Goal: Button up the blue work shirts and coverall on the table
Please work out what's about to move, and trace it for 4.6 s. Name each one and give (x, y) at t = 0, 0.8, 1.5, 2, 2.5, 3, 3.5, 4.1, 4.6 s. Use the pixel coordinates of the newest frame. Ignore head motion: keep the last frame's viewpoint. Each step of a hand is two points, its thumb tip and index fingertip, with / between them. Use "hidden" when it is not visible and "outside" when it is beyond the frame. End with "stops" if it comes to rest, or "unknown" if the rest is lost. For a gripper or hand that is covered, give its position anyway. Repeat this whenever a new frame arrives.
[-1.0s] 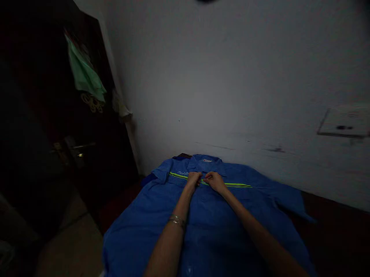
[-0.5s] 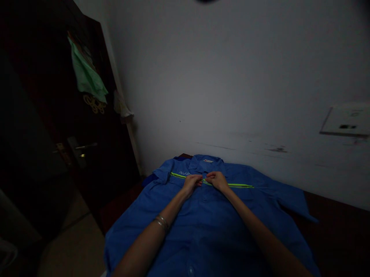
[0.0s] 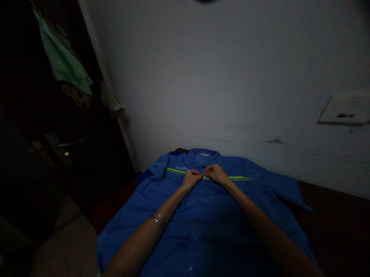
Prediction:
left hand: (202, 177)/(201, 177) (201, 177)/(200, 177) (203, 172)/(200, 173) (201, 173)/(199, 174) (201, 171)/(199, 173) (200, 171)/(199, 172) (195, 169)/(197, 166) (198, 169)/(199, 168) (198, 168)/(200, 168)
right hand: (204, 175)/(203, 173) (204, 172)/(204, 172) (202, 169)/(201, 170) stops

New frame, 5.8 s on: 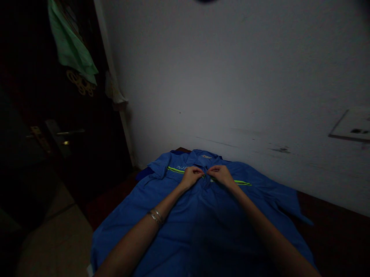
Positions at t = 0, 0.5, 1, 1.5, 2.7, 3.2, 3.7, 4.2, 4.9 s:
right hand: (208, 172)/(208, 173) (208, 174)/(207, 171) (207, 172)/(206, 174) (208, 172)/(207, 174) (206, 174)/(204, 174) (207, 174)/(206, 175) (209, 175)/(207, 175) (212, 169)/(212, 170) (214, 162)/(216, 163)

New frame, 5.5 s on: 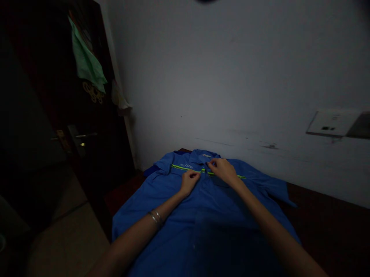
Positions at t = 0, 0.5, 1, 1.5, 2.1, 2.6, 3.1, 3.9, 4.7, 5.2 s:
left hand: (200, 174)/(200, 176) (180, 172)/(181, 173) (178, 173)/(180, 176) (177, 164)/(180, 166) (171, 158)/(176, 160) (173, 170)/(176, 174) (181, 170)/(179, 176) stops
right hand: (209, 163)/(210, 166) (192, 162)/(189, 161) (185, 174)/(182, 175) (184, 174)/(182, 174) (183, 170)/(181, 169) (183, 170)/(181, 171) (184, 171)/(182, 172) (184, 171)/(182, 172) (186, 170)/(187, 170) (182, 171)/(183, 172)

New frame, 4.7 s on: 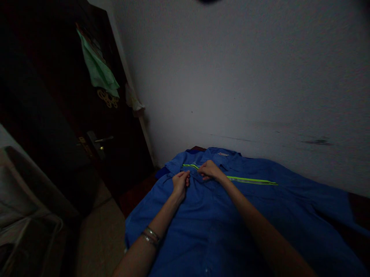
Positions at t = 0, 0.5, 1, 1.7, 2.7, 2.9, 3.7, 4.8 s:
left hand: (190, 171)/(189, 177) (191, 171)/(189, 176) (191, 171)/(188, 176) (191, 171)/(189, 176) (186, 172)/(189, 170) (182, 172)/(187, 168) (191, 175)/(193, 174) (192, 176)/(193, 177)

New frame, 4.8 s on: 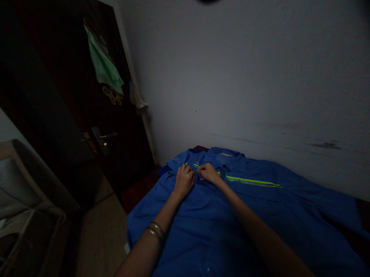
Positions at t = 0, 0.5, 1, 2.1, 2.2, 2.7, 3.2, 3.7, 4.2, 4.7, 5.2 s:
left hand: (195, 174)/(196, 176) (194, 176)/(196, 177) (191, 172)/(190, 180) (233, 180)/(228, 180) (233, 178)/(227, 176) (242, 182)/(240, 179) (255, 198)/(254, 193) (254, 191)/(255, 189) (254, 193)/(255, 190) (253, 192)/(251, 192) (253, 193)/(251, 193)
right hand: (200, 173)/(196, 173) (202, 167)/(199, 167) (224, 153)/(220, 151) (259, 194)/(255, 192) (259, 195)/(255, 192) (258, 193)/(254, 192) (256, 188)/(253, 185) (259, 184)/(257, 183) (262, 187)/(257, 185) (261, 189)/(257, 188) (261, 188)/(257, 190)

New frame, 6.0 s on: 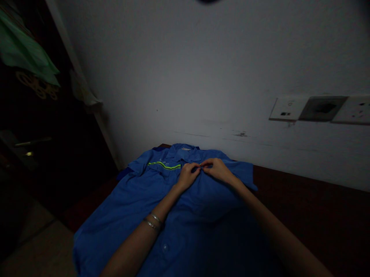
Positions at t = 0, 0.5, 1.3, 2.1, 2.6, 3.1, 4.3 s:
left hand: (199, 169)/(201, 167) (199, 168)/(201, 167) (200, 172)/(201, 172) (198, 172)/(201, 170) (200, 176)/(203, 176) (194, 172)/(191, 179) (200, 174)/(197, 178)
right hand: (205, 169)/(200, 166) (205, 169)/(199, 167) (204, 170)/(200, 170) (202, 171)/(200, 170) (202, 175)/(202, 174) (204, 175)/(203, 173) (203, 177)/(203, 170)

